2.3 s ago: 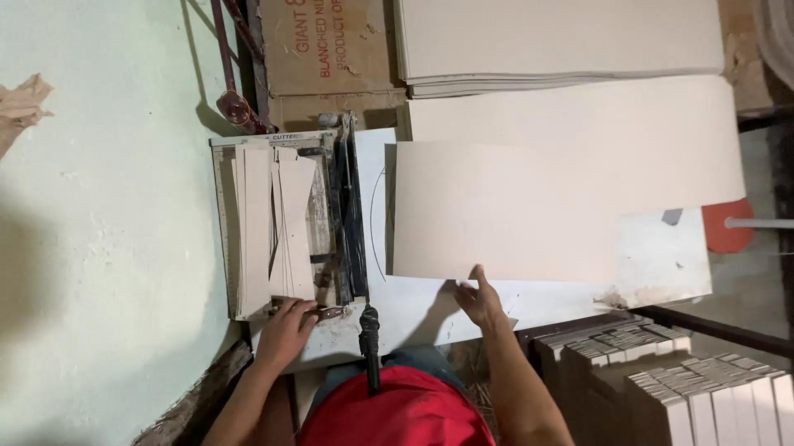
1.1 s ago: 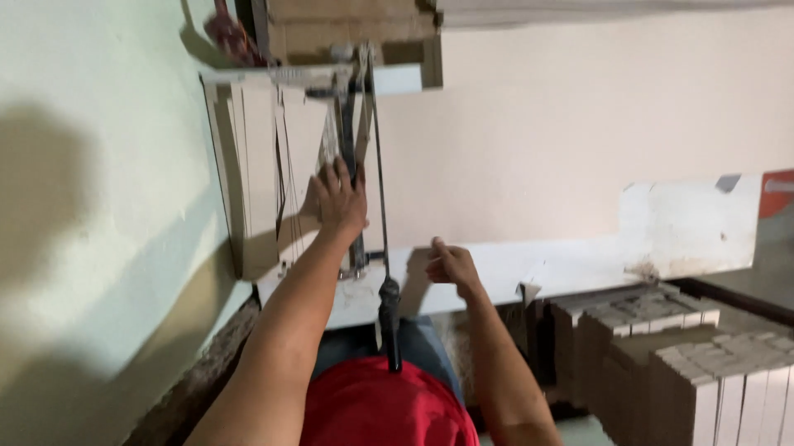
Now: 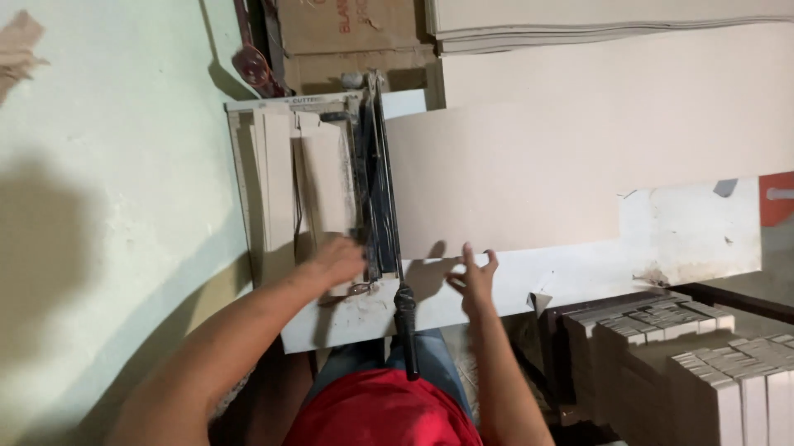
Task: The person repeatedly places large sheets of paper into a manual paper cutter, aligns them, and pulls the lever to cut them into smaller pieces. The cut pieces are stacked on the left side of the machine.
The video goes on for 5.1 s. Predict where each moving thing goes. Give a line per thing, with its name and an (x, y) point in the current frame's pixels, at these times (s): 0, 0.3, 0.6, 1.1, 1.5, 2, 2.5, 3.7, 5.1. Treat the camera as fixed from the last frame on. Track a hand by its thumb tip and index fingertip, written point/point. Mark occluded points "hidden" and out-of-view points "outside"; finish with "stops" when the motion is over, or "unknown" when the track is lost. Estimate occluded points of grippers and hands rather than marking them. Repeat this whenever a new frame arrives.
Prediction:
beige paperboard sheet: (504, 178) (510, 172) (504, 186) (482, 184) (481, 175) (489, 174) (495, 178) (484, 177) (467, 179)
paper cutter lever with black handle: (404, 302) (404, 302) (404, 302) (404, 302) (404, 302) (404, 297) (403, 303) (401, 287) (406, 305)
narrow paperboard strip: hidden hidden hidden hidden hidden (381, 188) (351, 211) (321, 192) hidden
narrow paperboard strip: hidden hidden hidden hidden hidden hidden hidden (380, 188) (325, 195)
left hand: (356, 273)/(349, 271) (336, 247)/(337, 243) (343, 225)/(340, 205) (372, 225)/(368, 186) (375, 234)/(368, 197) (378, 236)/(374, 183) (360, 268)/(354, 274) (379, 239)/(375, 184) (381, 236)/(372, 190)
right hand: (467, 244)/(489, 252) (487, 240)/(490, 254) (475, 249)/(476, 262) (443, 249)/(438, 263) (417, 266)/(418, 262) (396, 314)/(412, 280) (477, 236)/(480, 248) (401, 312)/(409, 272) (410, 274)/(421, 266)

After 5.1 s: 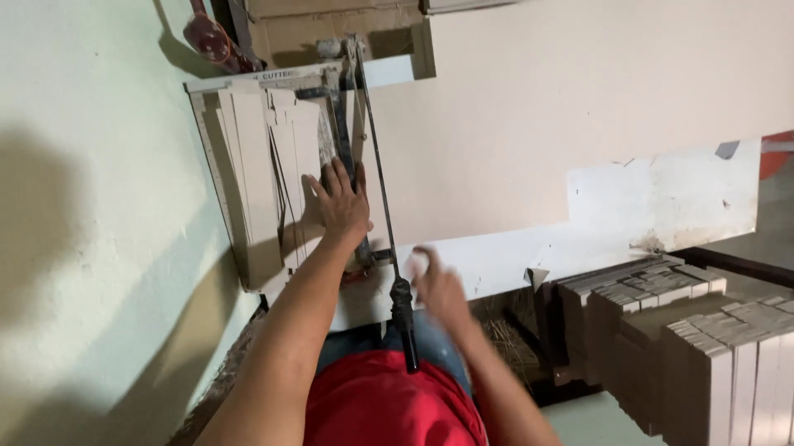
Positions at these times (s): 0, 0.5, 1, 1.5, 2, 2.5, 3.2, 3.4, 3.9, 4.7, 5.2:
beige paperboard sheet: (462, 156) (471, 152) (471, 154) (462, 156) (454, 153) (462, 157) (470, 158) (455, 178) (443, 158) (458, 157) (452, 180)
paper cutter lever with black handle: (401, 296) (397, 285) (401, 292) (401, 292) (395, 291) (396, 280) (401, 293) stops
narrow paperboard strip: hidden (368, 170) (342, 190) (303, 181) (303, 181) (303, 181) hidden hidden hidden hidden hidden
narrow paperboard strip: hidden hidden hidden hidden hidden (368, 170) (305, 185) (307, 192) (305, 182) stops
narrow paperboard strip: hidden hidden hidden hidden hidden hidden hidden hidden hidden (366, 173) (347, 187)
left hand: (370, 222)/(357, 172) (370, 223)/(360, 164) (360, 271)/(359, 264) (367, 225)/(361, 176) (363, 224)/(357, 169) (366, 224)/(360, 165) (337, 259)/(341, 257) (345, 238)/(353, 220) (370, 234)/(353, 182) (387, 222)/(379, 215) (345, 257)/(342, 260)
right hand: (403, 264)/(415, 252) (391, 302)/(406, 262) (474, 223)/(480, 235) (441, 230)/(438, 242) (379, 313)/(406, 278) (390, 292)/(407, 267) (469, 222)/(468, 233) (455, 240)/(455, 254) (409, 256)/(416, 260) (428, 270)/(428, 264) (457, 245)/(459, 256)

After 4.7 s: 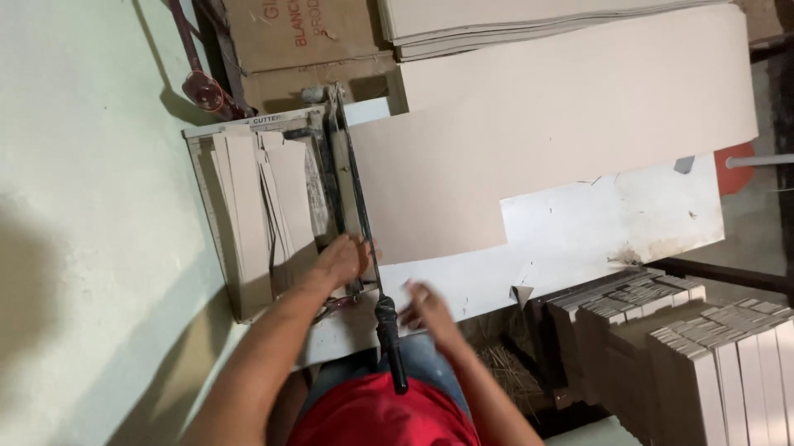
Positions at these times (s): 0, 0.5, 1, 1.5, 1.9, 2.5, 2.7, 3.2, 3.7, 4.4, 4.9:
beige paperboard sheet: (428, 183) (427, 205) (414, 186) (411, 184) (418, 184) (418, 184) (421, 186) (402, 189) (411, 187) stops
narrow paperboard strip: (349, 203) (332, 217) (289, 220) (281, 213) (281, 213) (281, 213) hidden hidden hidden hidden hidden
narrow paperboard strip: hidden hidden hidden hidden (347, 197) (343, 210) (291, 221) (274, 223) (274, 223) (274, 223) hidden
narrow paperboard strip: hidden hidden hidden hidden hidden hidden hidden hidden (350, 196) (351, 198) (296, 221)
left hand: (371, 248)/(363, 242) (332, 283)/(329, 286) (331, 266)/(325, 259) (354, 242)/(338, 195) (348, 245)/(340, 188) (354, 252)/(357, 239) (319, 268)/(320, 263) (360, 249)/(339, 204) (348, 248)/(343, 187) (371, 238)/(367, 233) (301, 269)/(314, 258)
right hand: (407, 287)/(409, 283) (437, 266)/(440, 276) (418, 248)/(411, 261) (408, 265)/(408, 274) (376, 322)/(386, 292) (421, 260)/(429, 263) (441, 244)/(440, 253) (416, 250)/(407, 267) (376, 326)/(387, 287) (368, 329)/(393, 285) (412, 292)/(409, 292)

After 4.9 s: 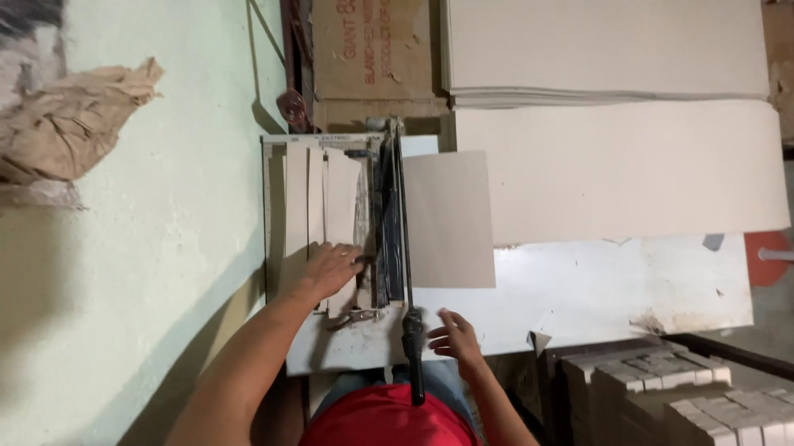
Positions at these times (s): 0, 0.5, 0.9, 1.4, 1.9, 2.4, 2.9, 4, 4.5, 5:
beige paperboard sheet: (449, 219) (449, 219) (447, 215) (450, 244) (432, 227) (427, 218) (430, 217) (438, 214) (439, 209) (442, 225)
bunch of paperboard strips: (299, 223) (299, 223) (313, 217) (298, 224) (297, 222) (278, 223) (300, 217) stops
narrow paperboard strip: hidden hidden hidden hidden hidden hidden hidden hidden (391, 214) (342, 224)
left hand: (340, 273)/(353, 265) (312, 205)/(301, 194) (317, 201)/(306, 196) (311, 219)/(276, 204) (283, 208)/(276, 214) (269, 210)/(267, 209) (314, 234)/(283, 211) (387, 266)/(387, 212) (401, 271)/(404, 247) (354, 280)/(359, 276)
right hand: (441, 309)/(436, 311) (463, 282)/(474, 288) (465, 275)/(462, 283) (478, 300)/(474, 314) (454, 283)/(450, 295) (451, 274)/(444, 287) (452, 273)/(448, 285) (398, 339)/(415, 303) (413, 323)/(434, 296) (480, 276)/(482, 262)

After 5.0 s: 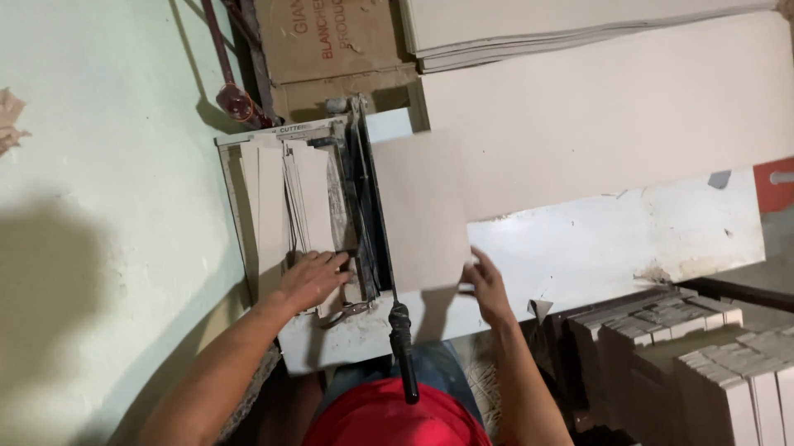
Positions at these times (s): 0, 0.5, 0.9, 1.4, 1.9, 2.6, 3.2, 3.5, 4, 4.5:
beige paperboard sheet: (422, 211) (401, 202) (397, 201) (410, 200) (410, 200) (418, 195) (388, 208) (392, 206) (400, 209) (401, 205)
narrow paperboard strip: hidden hidden hidden (372, 210) (370, 221) (321, 222) (319, 216) (319, 216) (319, 216) hidden
narrow paperboard strip: hidden hidden hidden hidden hidden hidden hidden hidden (371, 213) (323, 225)
left hand: (336, 282)/(340, 276) (381, 262)/(362, 213) (375, 265)/(363, 206) (375, 259)/(364, 206) (385, 265)/(394, 269) (348, 284)/(353, 273) (376, 257)/(361, 217) (373, 261)/(362, 210) (382, 257)/(383, 219) (343, 295)/(341, 294)
right hand: (467, 262)/(468, 245) (442, 253)/(446, 237) (370, 351)/(403, 294) (405, 333)/(407, 294) (420, 267)/(438, 269) (444, 240)/(446, 229) (415, 242)/(422, 230) (383, 318)/(412, 274) (385, 331)/(405, 294) (401, 252)/(433, 237)

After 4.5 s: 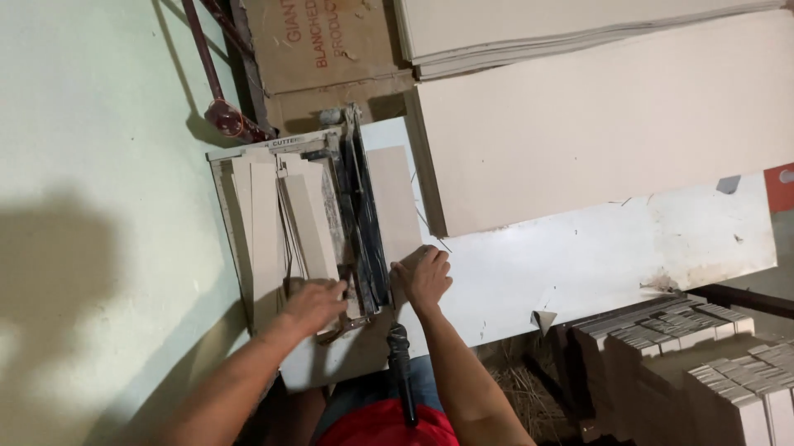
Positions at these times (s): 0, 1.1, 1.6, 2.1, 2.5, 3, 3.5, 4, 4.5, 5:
beige paperboard sheet: (396, 218) (377, 220) (389, 214) (387, 215) (386, 217) (397, 224) (364, 226) (362, 224) stops
narrow paperboard strip: hidden hidden (364, 217) (316, 250) (301, 254) (295, 249) stops
left hand: (337, 313)/(335, 311) (371, 278)/(350, 229) (374, 279)/(367, 231) (358, 319)/(352, 322) (334, 311)/(332, 304) (335, 315)/(336, 306) (350, 291)/(354, 284) (359, 280)/(363, 271) (368, 271)/(357, 234) (363, 269)/(355, 217)
right hand: (397, 267)/(429, 250) (384, 321)/(410, 280) (385, 354)/(401, 317) (394, 276)/(415, 266) (394, 274)/(412, 262) (402, 271)/(406, 258) (387, 258)/(391, 243) (385, 261)/(382, 259) (383, 253)/(379, 254) (395, 284)/(395, 261)

